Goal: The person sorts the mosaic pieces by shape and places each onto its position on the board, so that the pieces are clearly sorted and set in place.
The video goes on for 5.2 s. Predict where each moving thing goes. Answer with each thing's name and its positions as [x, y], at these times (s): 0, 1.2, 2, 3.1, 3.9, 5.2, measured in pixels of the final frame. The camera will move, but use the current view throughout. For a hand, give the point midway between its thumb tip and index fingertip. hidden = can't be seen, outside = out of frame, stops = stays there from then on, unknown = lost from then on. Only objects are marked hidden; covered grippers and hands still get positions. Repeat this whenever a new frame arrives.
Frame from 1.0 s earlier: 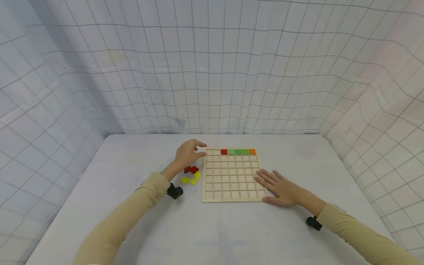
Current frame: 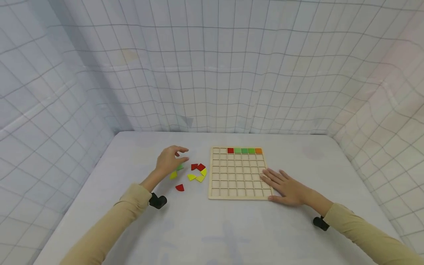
left hand: [182, 154] [174, 163] stops

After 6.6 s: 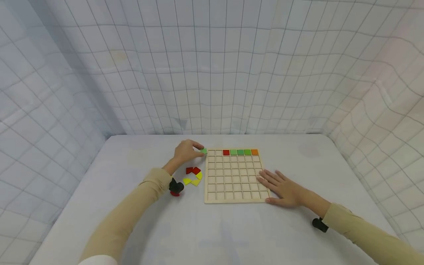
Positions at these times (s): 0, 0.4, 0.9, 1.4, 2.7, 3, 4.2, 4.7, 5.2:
light green square tile: [204, 151] [211, 151] [217, 151] stops
left hand: [198, 151] [205, 151] [211, 151] [213, 151] [213, 151] [209, 150] [193, 160] [190, 167] [190, 169]

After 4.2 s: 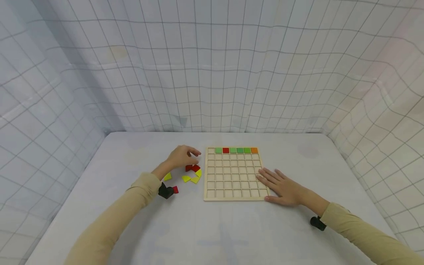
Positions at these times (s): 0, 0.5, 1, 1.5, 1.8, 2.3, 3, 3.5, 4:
red square tile: [196, 169] [196, 169] [195, 168] [195, 168] [194, 168] [193, 169] [194, 167] [197, 163] [201, 161]
left hand: [193, 158] [190, 166] [190, 167] [189, 168] [188, 169] [186, 170] [187, 168] [191, 164] [195, 161]

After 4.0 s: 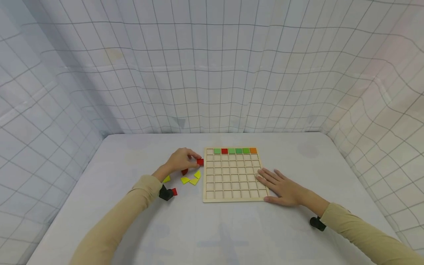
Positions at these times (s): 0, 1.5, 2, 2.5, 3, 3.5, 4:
red square tile: [200, 162] [209, 152] stops
left hand: [194, 162] [203, 151] [203, 151] [203, 151] [204, 152] [196, 153] [185, 155]

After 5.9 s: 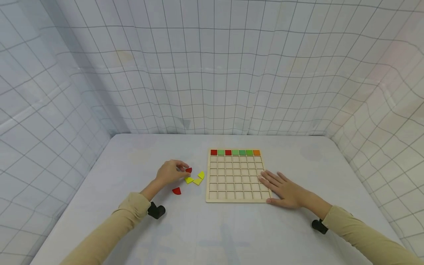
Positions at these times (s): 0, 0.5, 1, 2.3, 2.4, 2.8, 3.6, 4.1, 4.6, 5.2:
red quarter-circle tile: [189, 170] [191, 170] [193, 169] [194, 169] [194, 169] [196, 165] [213, 161] [223, 158] [234, 158] [248, 157]
left hand: [183, 171] [183, 169] [186, 168] [189, 169] [189, 169] [192, 166] [208, 162] [218, 160] [230, 159] [243, 158]

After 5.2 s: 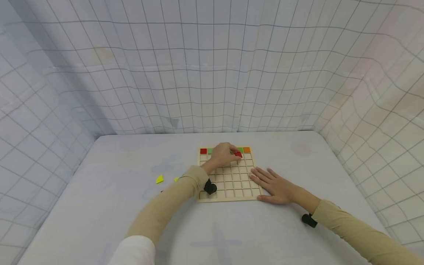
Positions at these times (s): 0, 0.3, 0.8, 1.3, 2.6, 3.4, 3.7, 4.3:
red quarter-circle tile: [238, 155] [242, 154] [245, 155] [246, 155] stops
left hand: [234, 156] [237, 155] [240, 154] [242, 155] [241, 155] [212, 149] [202, 153] [180, 162]

